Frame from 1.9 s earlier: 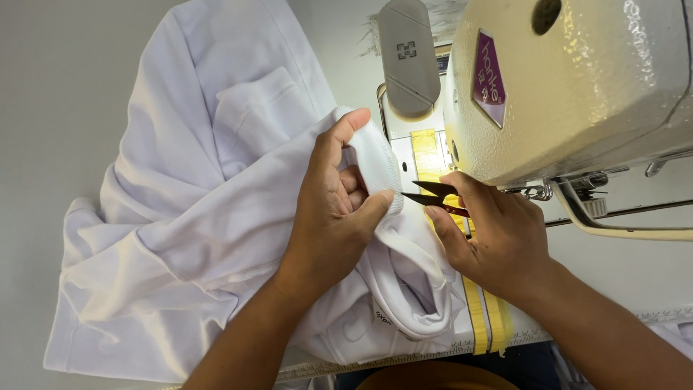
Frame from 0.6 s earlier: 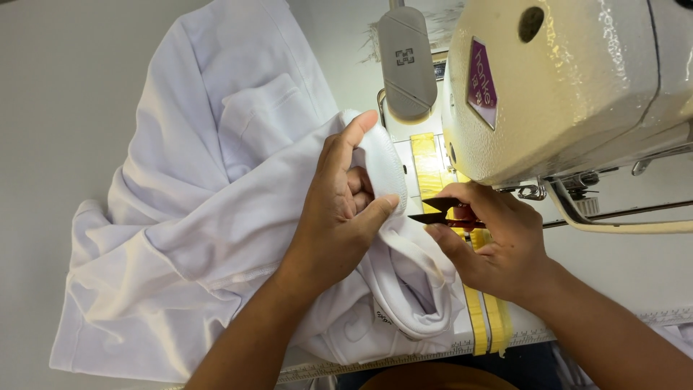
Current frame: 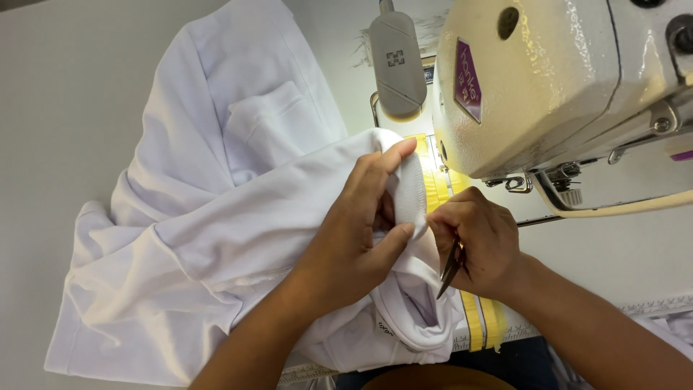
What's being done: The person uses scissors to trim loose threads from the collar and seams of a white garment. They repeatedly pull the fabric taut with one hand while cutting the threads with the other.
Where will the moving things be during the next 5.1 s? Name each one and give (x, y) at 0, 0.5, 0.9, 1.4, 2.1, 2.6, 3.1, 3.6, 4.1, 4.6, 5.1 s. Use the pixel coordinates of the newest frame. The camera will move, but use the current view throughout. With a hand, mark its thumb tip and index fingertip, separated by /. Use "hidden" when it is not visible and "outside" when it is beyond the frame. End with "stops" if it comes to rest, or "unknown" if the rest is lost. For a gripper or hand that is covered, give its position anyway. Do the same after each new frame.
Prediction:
black and red thread snips: (453, 263) (429, 210) (433, 200) (399, 282) (433, 204) (432, 203) (434, 201) (433, 206) (435, 255) (479, 246) (429, 327)
left hand: (409, 226)/(412, 145) (384, 192)/(356, 111) (389, 201)/(370, 121) (383, 191)/(375, 138) (376, 200)/(373, 131) (377, 202)/(374, 134) (377, 200)/(377, 133) (378, 202)/(381, 135) (400, 210)/(398, 147) (404, 222)/(417, 152) (393, 203)/(367, 130)
right hand: (439, 221)/(437, 221) (417, 228)/(422, 196) (430, 209)/(436, 196) (398, 295)/(391, 253) (419, 212)/(435, 186) (419, 213)/(436, 189) (420, 211)/(436, 187) (419, 215)/(434, 192) (424, 222)/(412, 211) (459, 216)/(460, 224) (404, 303)/(367, 282)

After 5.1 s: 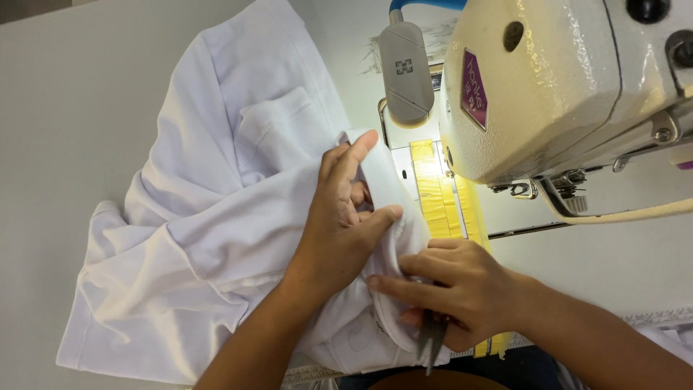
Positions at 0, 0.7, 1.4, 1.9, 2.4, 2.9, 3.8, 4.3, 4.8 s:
white T-shirt: (257, 211) (257, 210) (255, 211) (256, 211) (254, 212) (254, 210) (255, 211) (256, 210) (217, 227)
black and red thread snips: (433, 330) (449, 269) (411, 297) (420, 295) (421, 293) (439, 241) (442, 203) (442, 204) (440, 321)
left hand: (399, 207)/(375, 135) (409, 217)/(378, 138) (392, 190)/(387, 141) (391, 207)/(389, 142) (387, 206)/(385, 139) (390, 209)/(379, 134) (389, 210)/(391, 141) (391, 211)/(393, 142) (303, 212)/(306, 164)
right hand: (409, 306)/(373, 284) (425, 239)/(429, 226) (419, 268)/(405, 263) (423, 271)/(404, 256) (428, 268)/(406, 255) (416, 241)/(436, 209) (428, 212)/(448, 193) (427, 212)/(447, 194) (438, 323)/(426, 305)

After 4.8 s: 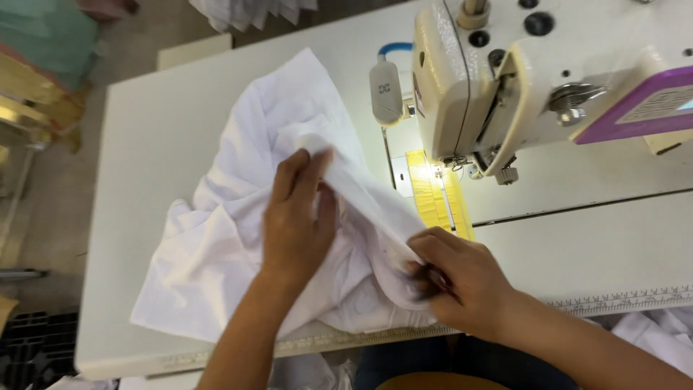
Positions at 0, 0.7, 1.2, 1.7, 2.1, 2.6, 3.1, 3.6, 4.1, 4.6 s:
white T-shirt: (265, 195) (347, 329) (316, 356) (324, 230) (325, 163) (327, 167) (244, 210) (241, 231) (238, 222) (233, 225)
black and red thread snips: (426, 280) (551, 196) (587, 190) (511, 220) (481, 238) (440, 282) (413, 271) (371, 276) (369, 277) (380, 281)
left hand: (321, 187)/(323, 153) (281, 363)/outside (162, 373)/(188, 388) (359, 255)/(356, 255) (370, 210)/(355, 198) (395, 215)/(397, 209) (314, 256)/(303, 224) (320, 222)/(321, 223) (321, 217)/(322, 221) (303, 215)/(302, 212)
right hand: (426, 284)/(413, 265) (499, 199)/(497, 211) (522, 195)/(518, 210) (497, 227)/(507, 231) (473, 224)/(474, 195) (430, 259)/(419, 236) (428, 260)/(387, 223) (383, 255)/(336, 233) (372, 248)/(338, 236) (366, 257)/(343, 239)

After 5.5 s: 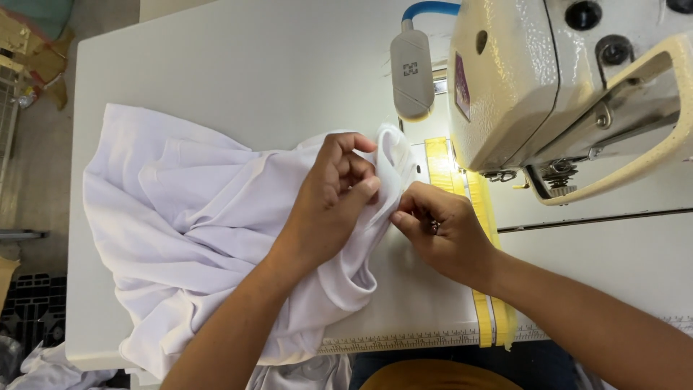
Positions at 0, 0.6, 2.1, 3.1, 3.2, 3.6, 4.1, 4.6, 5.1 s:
white T-shirt: (238, 222) (238, 221) (253, 201) (249, 198) stops
black and red thread snips: (433, 225) (397, 303) (418, 181) (414, 189) (415, 185) stops
left hand: (371, 179)/(371, 149) (338, 133)/(352, 126) (371, 183)/(375, 135) (358, 172)/(368, 144) (361, 172)/(369, 144) (369, 174)/(377, 151) stops
right hand: (399, 212)/(405, 224) (410, 288)/(411, 282) (414, 194)/(425, 177) (410, 196)/(419, 179) (411, 194)/(418, 173) stops

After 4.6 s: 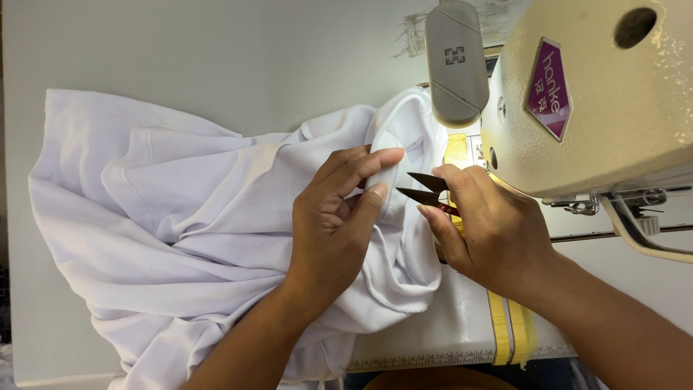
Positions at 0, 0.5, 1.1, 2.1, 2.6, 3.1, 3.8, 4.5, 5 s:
black and red thread snips: (435, 192) (436, 193) (438, 192) (438, 190) (468, 220) (466, 221) (469, 217) (470, 224) (478, 220)
left hand: (377, 188)/(397, 156) (381, 188)/(397, 157) (389, 186)/(390, 163) (382, 197)/(396, 155) (410, 206)/(419, 167) (409, 206)/(426, 171) (412, 206)/(421, 165) (417, 211)/(432, 171) (407, 206)/(418, 163)
right hand: (428, 203)/(436, 175) (429, 204)/(437, 176) (431, 207)/(437, 176) (431, 205)/(438, 177) (433, 208)/(431, 209) (434, 203)/(429, 212) (434, 204)/(431, 215) (443, 210)/(439, 223) (441, 207)/(441, 205)

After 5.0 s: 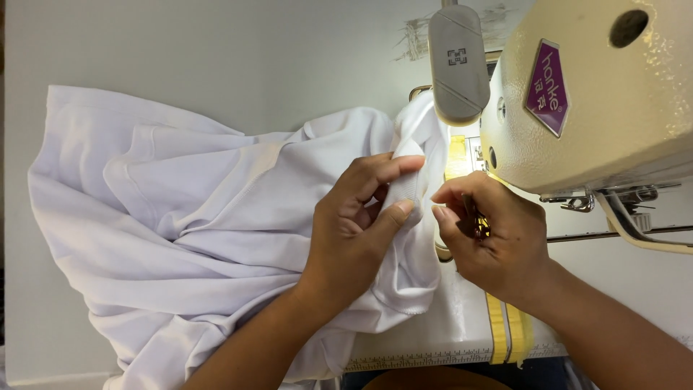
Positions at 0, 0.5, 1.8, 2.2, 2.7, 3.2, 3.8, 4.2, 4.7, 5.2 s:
white T-shirt: (233, 222) (234, 220) (232, 224) (233, 225) (227, 249) (211, 293) (229, 281) (220, 243) (216, 234) (215, 232)
black and red thread snips: (476, 219) (447, 243) (427, 201) (433, 204) (452, 243) (453, 261) (402, 329) (453, 345) (437, 211) (447, 200)
left hand: (408, 204)/(419, 162) (412, 213)/(430, 173) (394, 199)/(402, 157) (396, 200)/(401, 158) (407, 217)/(421, 177) (342, 287)/(354, 273) (350, 153)/(382, 105) (384, 182)/(377, 115) (396, 185)/(394, 138) (394, 198)/(408, 142)
right hand: (440, 206)/(440, 204) (454, 225)/(434, 212) (421, 220)/(428, 204) (423, 216)/(435, 219) (428, 264)/(435, 215) (434, 248)/(425, 249) (419, 308)/(388, 281) (429, 293)/(425, 271) (435, 222)/(442, 189) (441, 207)/(458, 178)

